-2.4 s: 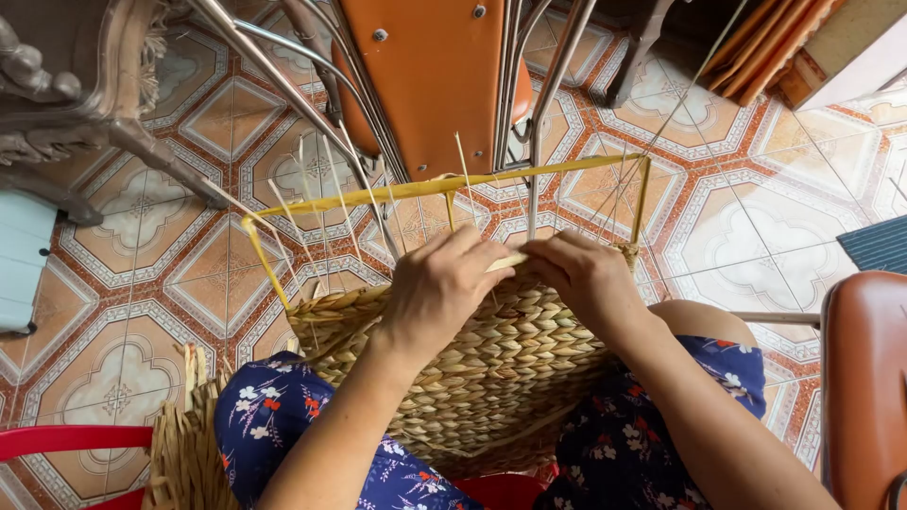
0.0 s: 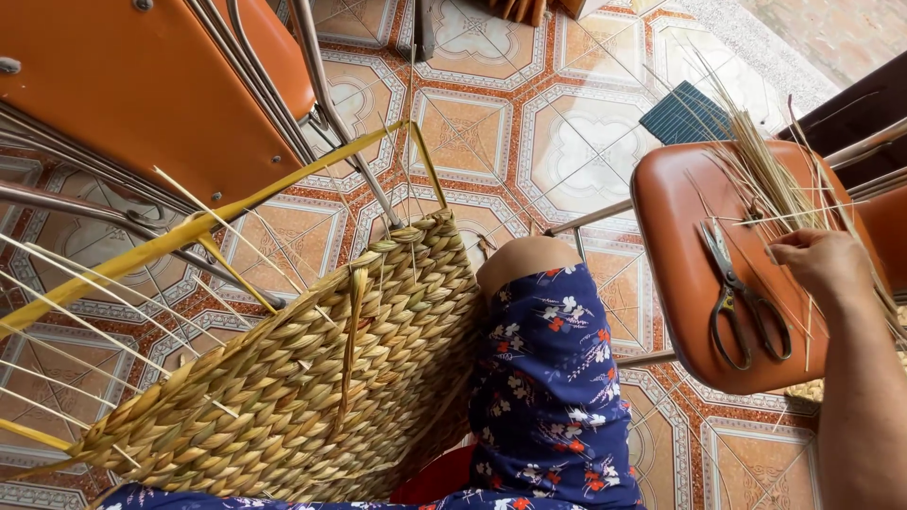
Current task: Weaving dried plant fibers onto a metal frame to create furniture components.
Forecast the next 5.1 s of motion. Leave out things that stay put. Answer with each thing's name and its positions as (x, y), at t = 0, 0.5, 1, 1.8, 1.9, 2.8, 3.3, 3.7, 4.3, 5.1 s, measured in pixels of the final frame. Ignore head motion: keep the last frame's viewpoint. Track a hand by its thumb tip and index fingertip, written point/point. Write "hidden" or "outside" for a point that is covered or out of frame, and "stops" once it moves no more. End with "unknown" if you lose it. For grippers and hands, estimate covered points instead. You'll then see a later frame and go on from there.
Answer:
woven fiber panel on yellow metal frame: (305, 361) (305, 361) (305, 361) (292, 403) (284, 407) (320, 383) (330, 382) (327, 386) (324, 385) (330, 390)
thin pale bamboo stick: (794, 215) (812, 279) (656, 251) (322, 232) (326, 257) hidden hidden hidden hidden hidden
right hand: (768, 252)/(772, 249) (828, 284)/(818, 286) (665, 207)/(656, 195) (335, 203)/(332, 198) (326, 220)/(320, 213) (312, 279)/(305, 265) (314, 282)/(291, 277) (303, 276)/(301, 267) (287, 303)/(281, 290) (298, 276)/(294, 280)

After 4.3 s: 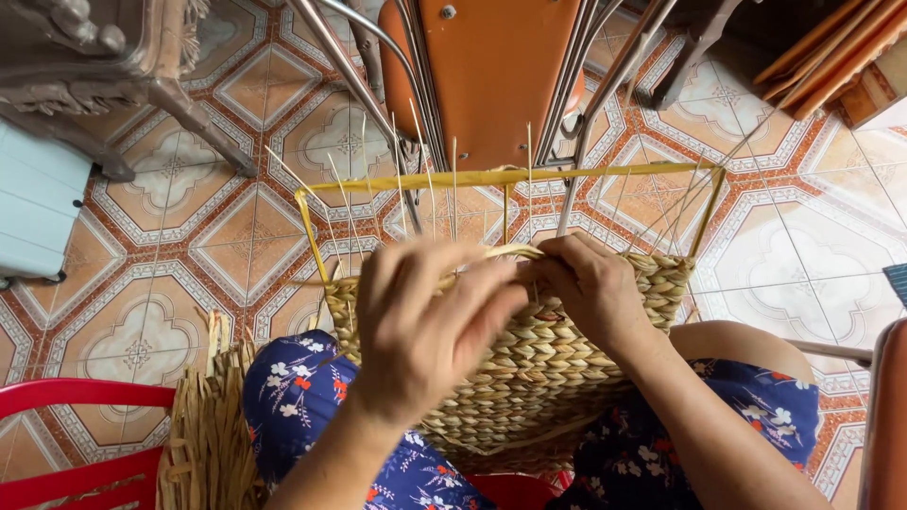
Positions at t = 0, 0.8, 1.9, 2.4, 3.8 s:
woven fiber panel on yellow metal frame: (513, 347) (514, 355) (508, 352) (512, 354) (527, 322)
left hand: (524, 305)/(507, 273) (549, 266)/(560, 228) (473, 300)/(484, 284) (517, 266)/(500, 263) (485, 276)/(487, 265)
right hand: (540, 266)/(542, 253) (548, 249)/(541, 250) (546, 268)/(541, 252) (531, 248)/(543, 232) unknown

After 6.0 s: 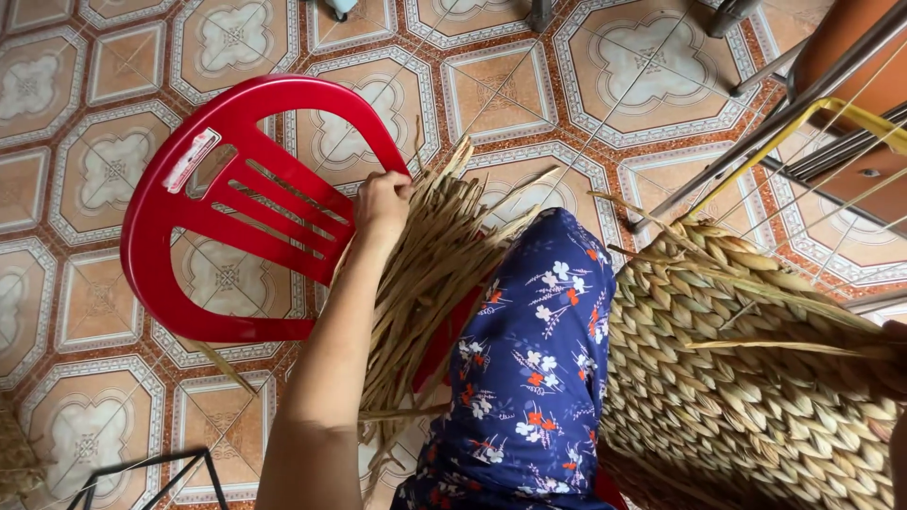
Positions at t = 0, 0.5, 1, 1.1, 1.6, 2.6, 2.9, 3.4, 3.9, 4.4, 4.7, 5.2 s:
woven fiber panel on yellow metal frame: hidden hidden (770, 359) (752, 364) (802, 408) (815, 405) (825, 411) (805, 415) (801, 415) (826, 427) (800, 418) (801, 419)
long dried fiber strand: (383, 248) (389, 201) (377, 70) (445, 132) (578, 253) (571, 258) (558, 256) (567, 269) (577, 265) (612, 192) (754, 205) (686, 232)
left hand: (409, 187)/(412, 183) (410, 144)/(400, 144) (421, 57)/(414, 46) (714, 199)/(702, 171) (861, 333)/(866, 321) (798, 306)/(803, 308) outside/(874, 299) (851, 341)/(880, 324) (776, 307)/(821, 295) (874, 322)/(837, 290) (904, 274)/outside (874, 280)/(880, 282)

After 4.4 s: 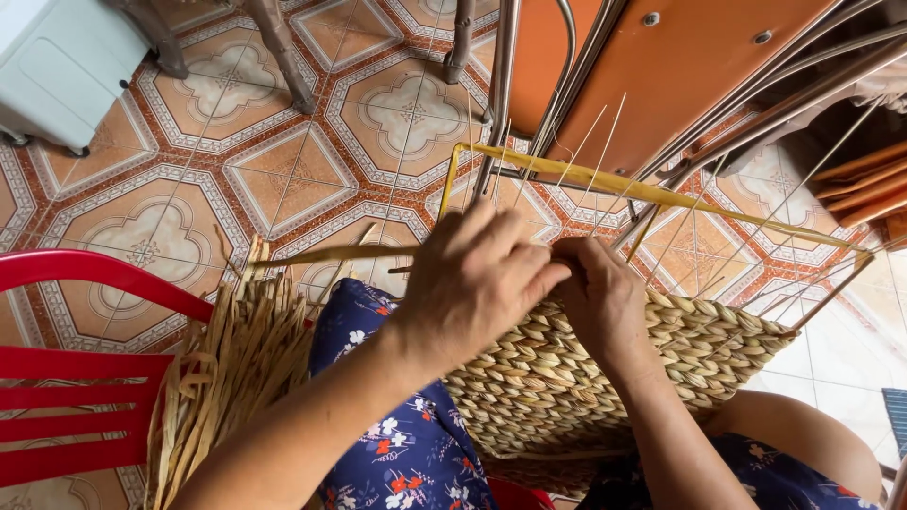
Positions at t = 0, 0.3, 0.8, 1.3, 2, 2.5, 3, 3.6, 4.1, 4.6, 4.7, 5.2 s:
long dried fiber strand: (354, 252) (468, 217) (439, 255) (269, 348) (397, 262) (390, 264) (406, 266) (403, 275) (413, 269) (490, 258) (422, 241) (495, 265)
left hand: (557, 273)/(531, 260) (558, 231)/(562, 219) (559, 239)/(567, 238) (501, 260)/(491, 218) (504, 263)/(510, 238) (503, 262)/(503, 254) (497, 276)/(501, 255) (567, 304)/(526, 289) (538, 281)/(528, 277) (484, 253)/(476, 247) (492, 264)/(489, 245) (482, 259)/(496, 239)
right hand: (552, 265)/(557, 252) (571, 257)/(574, 250) (574, 251)/(578, 247) (551, 261)/(539, 252) (583, 263)/(575, 253) (540, 279)/(538, 247) (542, 257)/(543, 244) (546, 255)/(558, 253) (569, 245)/(547, 244) (540, 256)/(539, 245) (543, 248)/(545, 244) (515, 273)/(517, 243)

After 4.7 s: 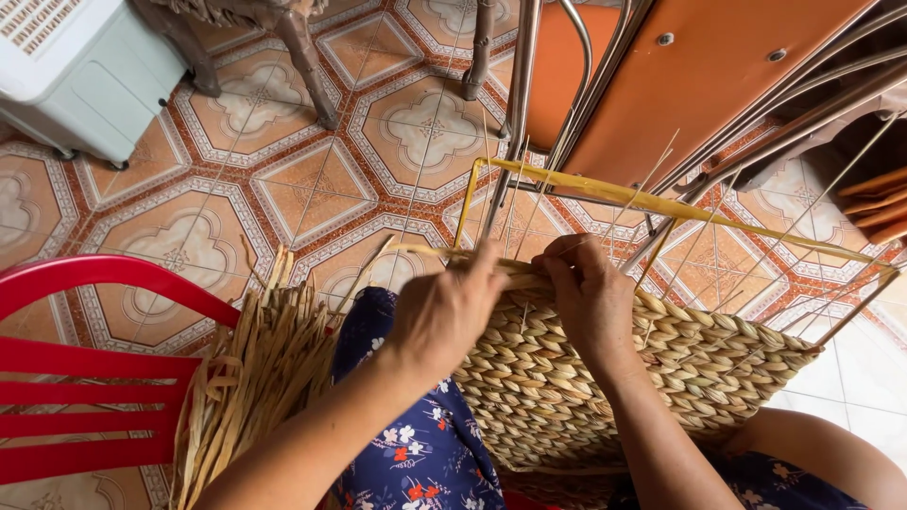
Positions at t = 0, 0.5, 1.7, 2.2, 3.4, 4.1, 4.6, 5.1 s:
woven fiber panel on yellow metal frame: (581, 361) (584, 371) (586, 367) (582, 365) (591, 371) (550, 375) (576, 344) (591, 327)
long dried fiber strand: (432, 252) (504, 274) (486, 264) (395, 251) (385, 268) (473, 285) (479, 279) (479, 279)
long dried fiber strand: hidden hidden hidden hidden hidden hidden (293, 319) (240, 340)
left hand: (501, 274)/(497, 255) (492, 268)/(505, 249) (474, 261)/(462, 235) (469, 270)/(485, 236) (508, 260)/(505, 265) (434, 275)/(429, 264) (291, 306)/(288, 305) (255, 258)/(247, 270)
right hand: (552, 258)/(553, 253) (524, 282)/(525, 253) (519, 258)/(519, 247) (540, 252)/(542, 249) (521, 248)/(516, 247) (519, 278)/(520, 253) unknown

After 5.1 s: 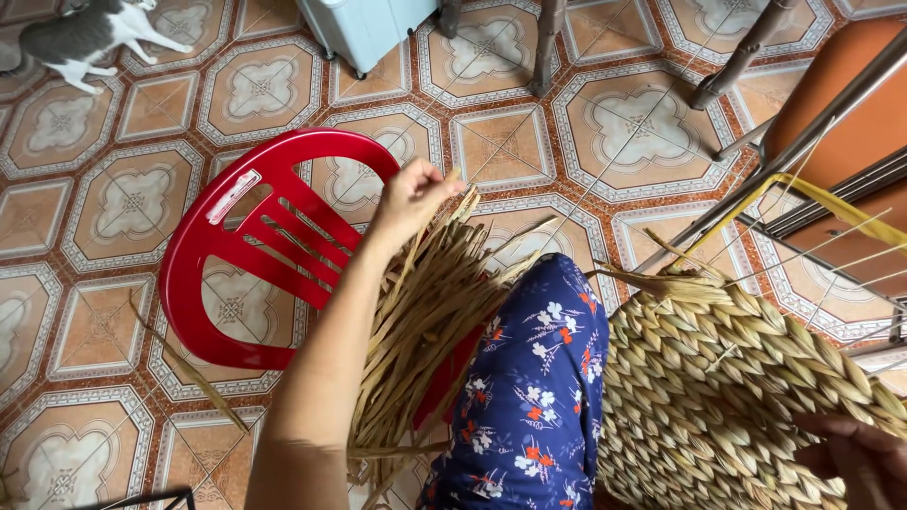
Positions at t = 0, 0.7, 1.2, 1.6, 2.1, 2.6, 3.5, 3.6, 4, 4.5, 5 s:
woven fiber panel on yellow metal frame: (737, 397) (764, 415) (757, 435) (760, 440) (764, 438) (763, 443) (756, 438) (755, 441) (767, 444) (756, 441) (756, 440)
long dried fiber strand: (414, 248) (453, 281) (493, 280) (453, 251) (485, 279) (474, 259) (512, 267) (558, 283) (536, 362) (542, 390) (563, 406)
left hand: (457, 183)/(444, 191) (702, 267)/(732, 251) (695, 289)/(695, 279) (698, 294)/(698, 280) (655, 297)/(669, 278) (654, 293)/(658, 270) (678, 269)/(670, 267) (679, 270)/(682, 276) (726, 249)/(745, 256) (669, 288)/(658, 292) (646, 276)/(633, 249)
right hand: (869, 438)/(843, 434) (775, 396)/(768, 370) (723, 302)/(728, 302) (708, 331)/(718, 334) (718, 279)/(720, 283) (681, 304)/(704, 270) (702, 284)/(714, 280) (710, 285)/(722, 278) (711, 267)/(707, 271) (709, 273)/(709, 273) (688, 283)/(678, 266)

